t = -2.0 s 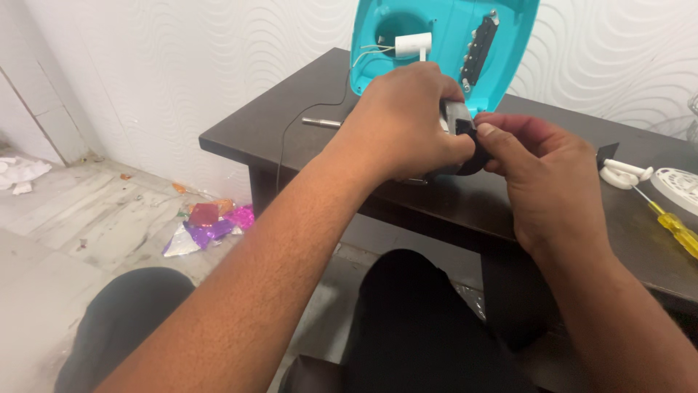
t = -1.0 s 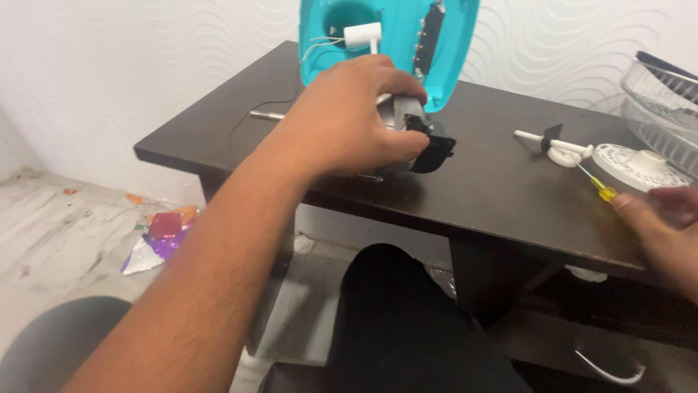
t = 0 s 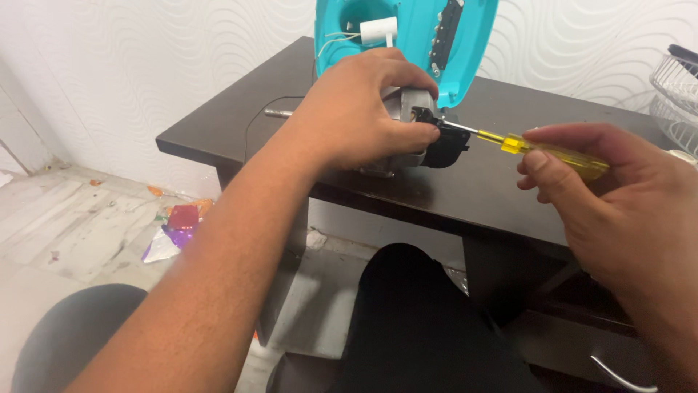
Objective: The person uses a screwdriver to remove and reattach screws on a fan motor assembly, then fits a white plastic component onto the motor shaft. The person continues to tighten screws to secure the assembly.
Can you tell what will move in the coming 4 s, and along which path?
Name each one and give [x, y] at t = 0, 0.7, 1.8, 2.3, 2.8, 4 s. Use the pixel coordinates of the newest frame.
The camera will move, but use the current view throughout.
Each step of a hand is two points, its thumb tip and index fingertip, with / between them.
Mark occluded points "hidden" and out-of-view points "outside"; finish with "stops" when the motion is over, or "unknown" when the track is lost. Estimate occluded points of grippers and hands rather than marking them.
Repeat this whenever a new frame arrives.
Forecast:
right hand: [532, 154]/[534, 137] [553, 145]/[540, 148] [536, 144]/[546, 137] [552, 129]/[549, 129] [532, 159]/[540, 155] [546, 132]/[537, 150]

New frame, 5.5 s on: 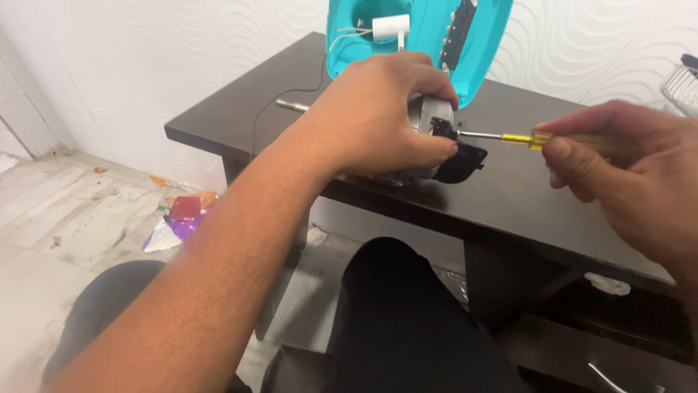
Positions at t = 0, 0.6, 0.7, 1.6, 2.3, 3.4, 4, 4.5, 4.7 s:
silver fan motor with black gearbox: [428, 129] [425, 128] [427, 129] [432, 141] [433, 142] [440, 140] [435, 140] [427, 144] [426, 144]
yellow screwdriver: [543, 140] [541, 148] [541, 150] [542, 172] [543, 172] [531, 165] [539, 168] [533, 169] [527, 174]
small silver screw: [457, 133] [457, 136] [458, 137] [462, 153] [463, 153] [473, 150] [464, 150] [454, 155] [455, 156]
left hand: [442, 150]/[445, 101] [444, 150]/[445, 103] [443, 152]/[446, 105] [449, 166]/[453, 122] [450, 166]/[451, 121] [452, 166]/[453, 122] [452, 171]/[453, 120] [444, 176]/[449, 129] [447, 177]/[450, 129]
right hand: [551, 141]/[548, 146] [536, 156]/[536, 153] [539, 151]/[531, 150] [533, 142]/[521, 180] [540, 142]/[523, 183] [537, 166]/[537, 175] [542, 173]/[537, 163] [540, 146]/[529, 176] [528, 182]/[523, 180]

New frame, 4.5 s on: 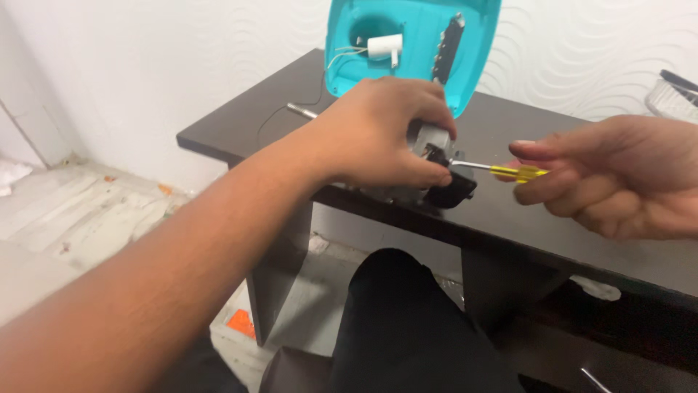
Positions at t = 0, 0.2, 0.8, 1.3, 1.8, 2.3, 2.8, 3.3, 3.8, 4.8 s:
silver fan motor with black gearbox: [423, 151] [422, 151] [427, 154] [430, 157] [428, 155] [431, 157] [429, 154] [432, 157] [414, 155] [400, 166]
yellow screwdriver: [523, 174] [521, 178] [522, 179] [520, 191] [521, 179] [526, 176] [523, 184] [503, 187] [526, 166] [579, 166]
small silver screw: [449, 162] [451, 163] [458, 164] [460, 169] [457, 166] [462, 167] [458, 165] [462, 173] hidden hidden
left hand: [439, 180]/[443, 137] [442, 181]/[444, 137] [448, 180]/[446, 136] [449, 188]/[451, 143] [449, 183]/[449, 139] [447, 182]/[447, 139] [443, 182]/[446, 141] [453, 190]/[452, 147] [441, 176]/[440, 137] [453, 146]/[415, 139]
right hand: [530, 152]/[520, 180] [520, 187]/[516, 186] [529, 181]/[527, 188] [523, 176]/[496, 205] [531, 186]/[523, 182] [531, 190]/[540, 182] [527, 165]/[507, 193] [512, 194]/[520, 218] [552, 181]/[536, 206] [616, 171]/[609, 154]

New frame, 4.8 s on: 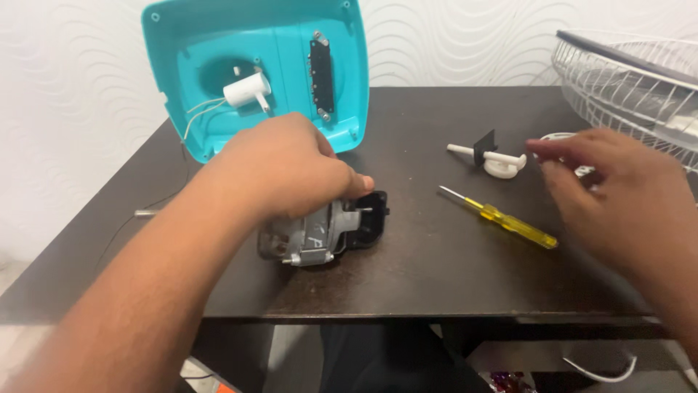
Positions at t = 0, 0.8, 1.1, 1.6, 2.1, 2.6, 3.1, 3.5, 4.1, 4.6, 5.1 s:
silver fan motor with black gearbox: [312, 227] [243, 181] [266, 198] [255, 206] [251, 205] [247, 206] [247, 207] [271, 208] [393, 308] outside outside
white plastic knob shaft with black cover plate: [485, 152] [486, 106] [344, 125] [309, 136] [291, 132] [271, 152] [256, 133] [284, 110] [428, 179] [491, 322] [501, 302]
left hand: [363, 191]/[323, 186] [225, 101]/[230, 145] [225, 117]/[229, 151] [212, 125]/[222, 161] [205, 128]/[217, 163] [201, 128]/[212, 164] [203, 130]/[215, 161] [179, 121]/[244, 158] [358, 195]/[408, 233] [450, 346]/[483, 377] [461, 335]/[472, 370]
right hand: [547, 164]/[537, 141] [492, 112]/[493, 91] [357, 132]/[358, 103] [309, 137]/[325, 117] [293, 134]/[304, 99] [279, 157]/[257, 95] [262, 155]/[255, 89] [291, 142]/[298, 145] [443, 219]/[439, 217] [491, 357]/[483, 328] [507, 350]/[501, 312]

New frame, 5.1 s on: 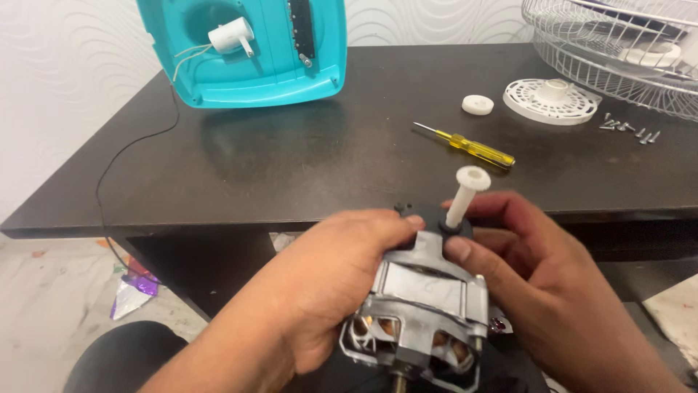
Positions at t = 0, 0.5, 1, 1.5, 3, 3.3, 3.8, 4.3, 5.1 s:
silver fan motor with black gearbox: [420, 300] [370, 319] [360, 320] [367, 324] [393, 353] [389, 349] [376, 337] [356, 327] [361, 327]
yellow screwdriver: [466, 145] [466, 145] [466, 145] [466, 145] [466, 145] [466, 145] [470, 140] [522, 195] [469, 253]
white plastic knob shaft with black cover plate: [458, 210] [402, 246] [396, 260] [409, 266] [452, 314] [449, 311] [437, 299] [428, 312] [433, 324]
small silver screw: hidden hidden hidden hidden [428, 283] [422, 281] [409, 274] [407, 284] [414, 293]
left hand: [413, 222]/[424, 252] [368, 248]/[377, 265] [367, 261]/[374, 285] [373, 269]/[391, 279] [413, 299]/[425, 310] [412, 295]/[425, 307] [392, 290]/[403, 299] [378, 300]/[402, 299] [395, 300]/[405, 310]
right hand: [461, 248]/[460, 222] [654, 154]/[646, 150] [676, 138]/[684, 127] unknown

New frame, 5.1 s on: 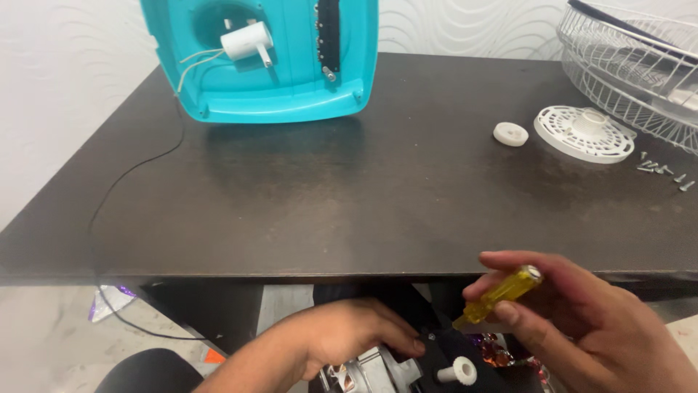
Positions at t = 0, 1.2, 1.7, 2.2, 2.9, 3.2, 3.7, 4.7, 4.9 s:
silver fan motor with black gearbox: [373, 373] [390, 355] [385, 360] [357, 378] [347, 381] [346, 383] [344, 381] [398, 381] [397, 382]
yellow screwdriver: [493, 300] [522, 284] [524, 294] [497, 312] [481, 308] [471, 309] [464, 306] [488, 301] [489, 293]
white plastic knob shaft with black cover plate: [452, 373] [485, 355] [481, 368] [456, 386] [443, 386] [448, 389] [434, 387] [484, 381] [485, 384]
small silver screw: [431, 336] [455, 324] [453, 333] [429, 347] [418, 347] [417, 352] [406, 349] [460, 345] [460, 349]
left hand: [413, 347]/[419, 351] [437, 337]/[440, 338] [436, 340]/[435, 343] [409, 360]/[415, 359] [396, 360]/[402, 359] [397, 364]/[406, 360] [391, 360]/[397, 358] [443, 346]/[449, 356] [442, 347]/[446, 354]
right hand: [510, 311]/[499, 268] [534, 294]/[532, 240] [536, 308]/[539, 251] [509, 321]/[512, 258] [494, 315]/[498, 258] [484, 314]/[490, 254] [489, 310]/[465, 260] [506, 296]/[487, 251] [510, 291]/[479, 242]

